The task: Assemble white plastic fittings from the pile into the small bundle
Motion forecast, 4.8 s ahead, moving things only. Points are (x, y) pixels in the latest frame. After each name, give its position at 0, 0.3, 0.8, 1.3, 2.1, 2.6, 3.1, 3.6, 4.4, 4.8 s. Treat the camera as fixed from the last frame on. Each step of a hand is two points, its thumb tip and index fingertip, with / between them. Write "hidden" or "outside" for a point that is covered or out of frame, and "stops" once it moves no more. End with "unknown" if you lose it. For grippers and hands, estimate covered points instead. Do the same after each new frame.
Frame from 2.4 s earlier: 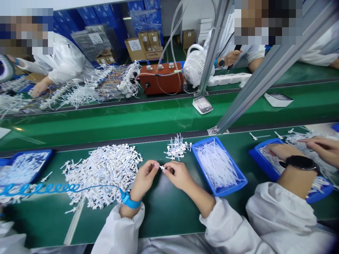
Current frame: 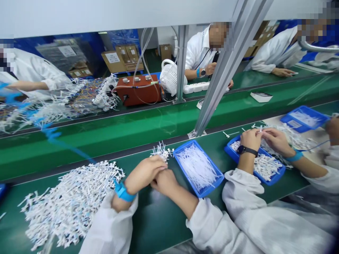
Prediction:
left hand: (166, 166)/(170, 169) (143, 179)/(146, 181) (144, 178)/(147, 178) (145, 177)/(146, 178) (146, 177)/(147, 179) (146, 177)/(147, 180) (146, 178)/(147, 179) (146, 178)/(147, 179) (137, 177)/(131, 169) (142, 177)/(145, 176)

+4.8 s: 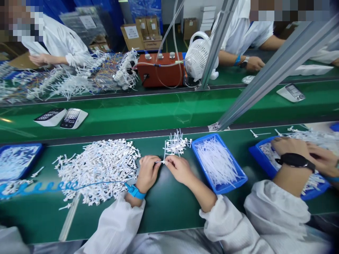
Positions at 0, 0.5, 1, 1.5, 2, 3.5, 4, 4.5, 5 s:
translucent thin tube: hidden hidden hidden hidden hidden hidden (217, 143) (188, 154) (165, 164)
left hand: (159, 162)/(160, 161) (169, 148)/(168, 142) (136, 159)/(137, 155) (132, 161)/(132, 156) (165, 165)/(165, 162) (212, 139)/(211, 136) (215, 142)/(209, 141) unknown
right hand: (167, 162)/(165, 163) (187, 163)/(181, 163) (165, 168)/(164, 167) (165, 167)/(163, 167) (163, 166)/(163, 170) (248, 145)/(233, 152) (238, 145)/(235, 161) (165, 167)/(165, 163) (169, 165)/(169, 163)

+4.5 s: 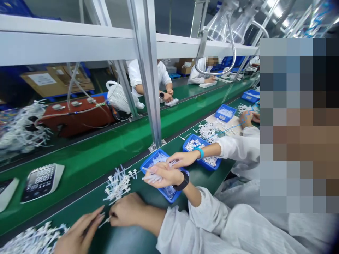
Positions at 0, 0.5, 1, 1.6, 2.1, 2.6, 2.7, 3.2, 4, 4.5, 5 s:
white plastic fitting: (108, 219) (110, 217) (112, 214) stops
translucent thin tube: (128, 190) (107, 219) (108, 217) (110, 216) hidden hidden hidden hidden hidden hidden hidden
right hand: (109, 222)/(111, 217) (114, 217)/(116, 212) (114, 214)/(114, 212) (114, 214)/(115, 212) (113, 214)/(115, 212) (113, 213)/(116, 211) (113, 213)/(116, 211) (112, 213)/(116, 211) (111, 205)/(114, 211) (112, 215)/(112, 213) (112, 208)/(113, 214)

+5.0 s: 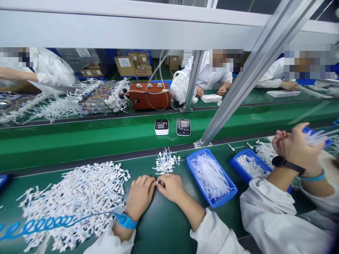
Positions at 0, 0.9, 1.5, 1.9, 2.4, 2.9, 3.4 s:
left hand: (154, 182)/(155, 181) (126, 177)/(125, 172) (122, 176)/(119, 176) (151, 187)/(150, 187) (152, 188)/(152, 186) (149, 185)/(150, 187) (156, 178)/(156, 177)
right hand: (160, 178)/(158, 183) (157, 182)/(157, 187) (159, 180)/(159, 187) (155, 188)/(153, 184) (156, 187)/(155, 186) (155, 187)/(154, 185) (158, 187)/(157, 186)

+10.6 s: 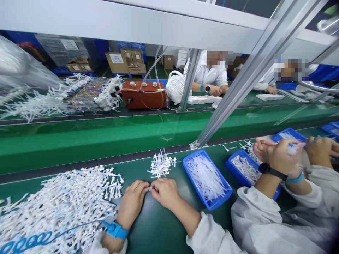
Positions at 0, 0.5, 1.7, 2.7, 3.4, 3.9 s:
left hand: (147, 188)/(150, 186) (147, 187)/(149, 189) (145, 190)/(148, 189) (109, 187)/(112, 184) (114, 186)/(112, 186) (142, 196)/(143, 196)
right hand: (152, 190)/(152, 188) (152, 189)/(153, 189) (151, 188)/(152, 192) (148, 200)/(147, 202) (148, 197)/(146, 199) (148, 194)/(147, 193)

